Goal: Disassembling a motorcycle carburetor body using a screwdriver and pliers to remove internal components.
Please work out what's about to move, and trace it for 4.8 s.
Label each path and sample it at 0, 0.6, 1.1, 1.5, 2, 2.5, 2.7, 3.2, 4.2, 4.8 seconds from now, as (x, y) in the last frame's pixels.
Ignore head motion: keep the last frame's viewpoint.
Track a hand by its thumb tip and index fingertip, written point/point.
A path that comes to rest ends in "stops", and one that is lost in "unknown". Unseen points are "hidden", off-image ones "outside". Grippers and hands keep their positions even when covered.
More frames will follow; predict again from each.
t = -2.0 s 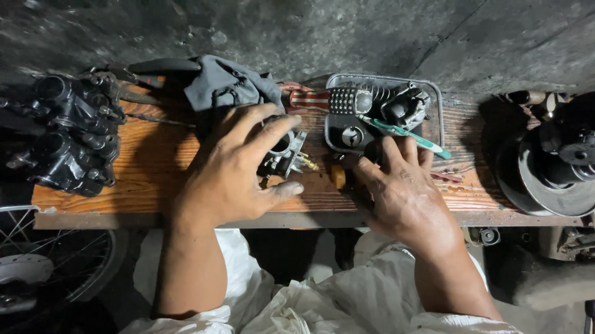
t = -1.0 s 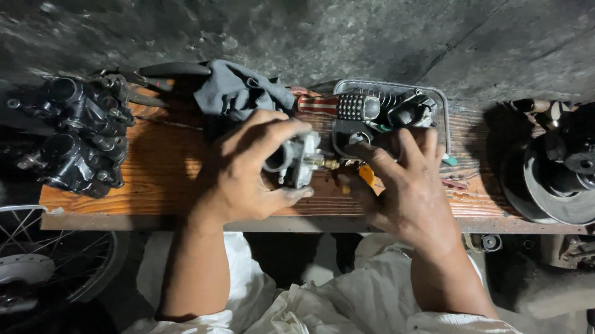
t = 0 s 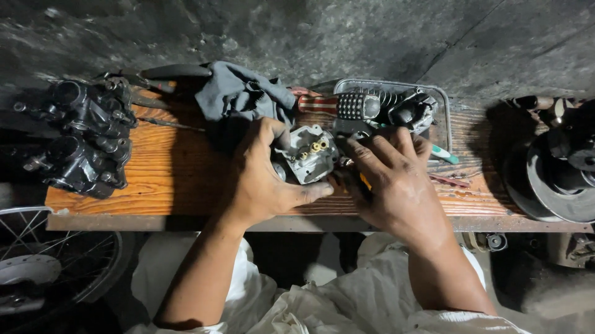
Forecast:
silver carburetor body: (306, 155) (300, 158) (300, 158) (296, 162) (296, 161) (301, 163) stops
gray cloth rag: (243, 98) (243, 98) (243, 98) (243, 98) (243, 98) (243, 98) (239, 105) (141, 103) (173, 126) (173, 126)
American flag screwdriver: (335, 106) (335, 106) (335, 106) (335, 106) (335, 106) (335, 106) (335, 106) (335, 106) (365, 83) (400, 64)
red-handled pliers: (298, 93) (298, 93) (298, 93) (298, 93) (298, 93) (298, 93) (298, 93) (298, 93) (298, 93) (278, 108)
left hand: (329, 189)/(283, 147) (306, 200)/(286, 149) (304, 171)/(305, 131) (301, 189)/(305, 126) (304, 199)/(294, 124) (251, 134)/(241, 74) (239, 130)/(249, 106) (153, 116)/(144, 96) (256, 104)/(261, 105) (248, 111)/(252, 116)
right hand: (343, 178)/(344, 141) (457, 118)/(472, 100) (373, 151)/(379, 125) (322, 166)/(326, 142) (332, 152)/(347, 132) (358, 132)/(376, 110) (354, 131)/(367, 103) (359, 133)/(364, 83) (390, 93)/(409, 55) (441, 85)/(468, 42)

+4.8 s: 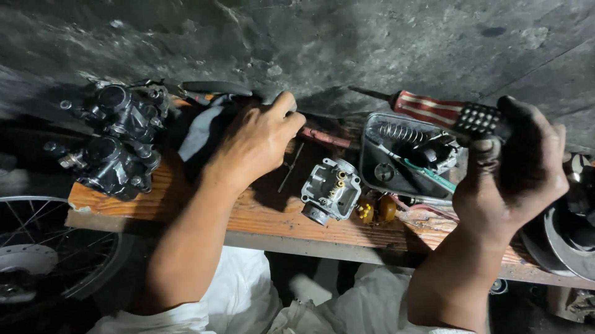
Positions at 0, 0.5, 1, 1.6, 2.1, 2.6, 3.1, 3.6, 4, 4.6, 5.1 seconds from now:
silver carburetor body: (331, 190) (331, 190) (331, 190) (331, 190) (331, 190) (331, 190) (331, 189) (322, 169) (322, 137) (327, 138) (328, 136)
American flag screwdriver: (446, 113) (385, 122) (361, 123) stops
red-handled pliers: (309, 133) (286, 96) (307, 109) (326, 114) (352, 147) (422, 159) (428, 161) (550, 158) (405, 173) (371, 173) (370, 172)
small brass jet: (340, 183) (340, 183) (340, 183) (340, 183) (338, 182) (337, 182) (335, 182) (329, 147) (344, 131) (350, 131) (350, 131)
left hand: (279, 131)/(283, 137) (273, 99)/(280, 87) (291, 107)/(296, 96) (296, 108)/(313, 97) (361, 147)/(358, 137) (337, 207)/(333, 132) (327, 233)/(335, 154) (321, 216)/(325, 130) (331, 167)/(305, 95) (332, 166)/(304, 97) (324, 147)/(302, 98)
right hand: (486, 138)/(511, 101) (413, 132)/(436, 105) (383, 132)/(391, 101) (387, 126)/(402, 104) (381, 219)/(407, 214) (396, 196)/(425, 226) (433, 200)/(460, 229) (538, 244)/(520, 200) (388, 214)/(395, 174) (371, 209)/(380, 175) (372, 211)/(380, 174)

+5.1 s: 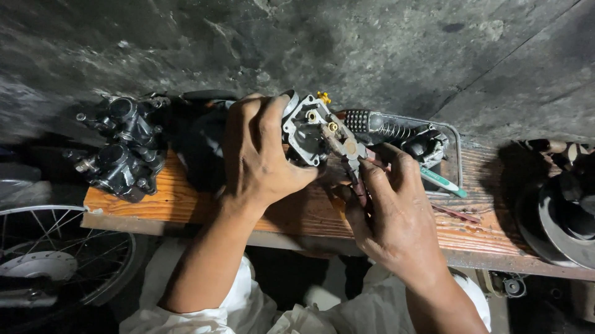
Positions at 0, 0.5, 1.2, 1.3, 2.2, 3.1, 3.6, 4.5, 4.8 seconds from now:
silver carburetor body: (309, 130) (309, 132) (305, 144) (303, 155) (287, 181) (323, 173) (327, 169) (316, 159) (323, 164)
red-handled pliers: (353, 163) (354, 163) (360, 167) (361, 172) (360, 177) (376, 136) (360, 136) (374, 127) (378, 126)
small brass jet: (333, 126) (333, 129) (337, 139) (334, 149) (322, 167) hidden hidden (324, 151) (326, 151)
left hand: (310, 142)/(282, 96) (314, 145)/(283, 99) (314, 176)/(294, 106) (313, 195)/(303, 115) (264, 212)/(318, 158) (321, 216)/(332, 141) (335, 215)/(330, 130) (316, 187)/(326, 120) (323, 158)/(333, 144)
right hand: (355, 199)/(360, 163) (362, 197)/(369, 180) (376, 195)/(378, 202) (374, 203)/(380, 205) (378, 200)/(364, 178) (359, 168)/(384, 190) (345, 160)/(372, 183) (367, 146)/(381, 172) (374, 147)/(390, 174)

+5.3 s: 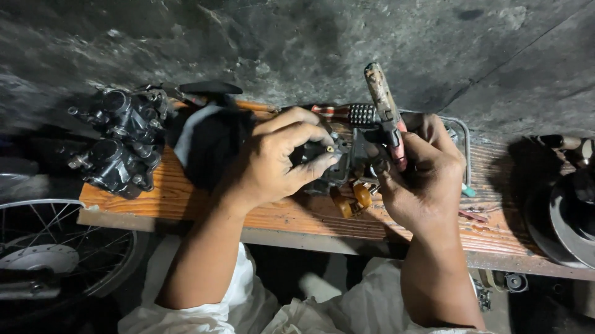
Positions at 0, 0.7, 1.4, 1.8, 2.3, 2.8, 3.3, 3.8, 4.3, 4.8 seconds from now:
red-handled pliers: (389, 122) (386, 124) (380, 125) (385, 124) (381, 123) (380, 123) (372, 124) (357, 134) (346, 140) (348, 139)
left hand: (336, 154)/(329, 145) (325, 155)/(319, 150) (332, 149)/(302, 163) (326, 173)/(333, 139) (336, 162)/(322, 154) (322, 164)/(336, 142) (327, 160)/(334, 153) (339, 169)/(316, 157) (334, 166)/(317, 159) (331, 164)/(336, 157)
right hand: (381, 141)/(401, 173) (379, 142)/(400, 175) (371, 141)/(392, 174) (375, 140)/(397, 173) (374, 138)/(394, 171) (373, 139)/(392, 170) (385, 143)/(384, 170) (361, 150)/(363, 163) (362, 165)/(361, 174) (354, 161)/(374, 179)

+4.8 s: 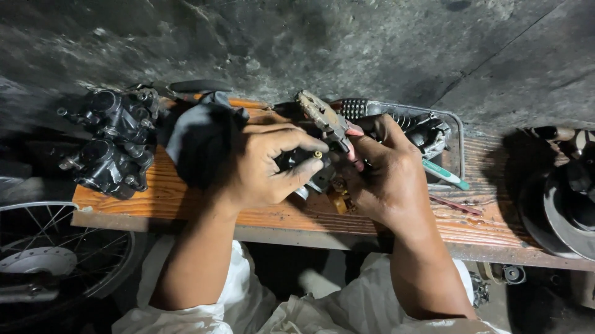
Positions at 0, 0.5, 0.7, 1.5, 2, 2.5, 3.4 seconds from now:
left hand: (322, 159)/(327, 152) (320, 166)/(318, 143) (323, 160)/(322, 152) (330, 160)/(307, 156) (327, 159)/(311, 153) (323, 158)/(325, 152) (333, 163)/(313, 151)
right hand: (345, 155)/(366, 173) (346, 157)/(356, 167) (352, 154)/(357, 171) (348, 156)/(351, 163) (347, 157)/(355, 169) (341, 154)/(357, 169) (351, 156)/(360, 171)

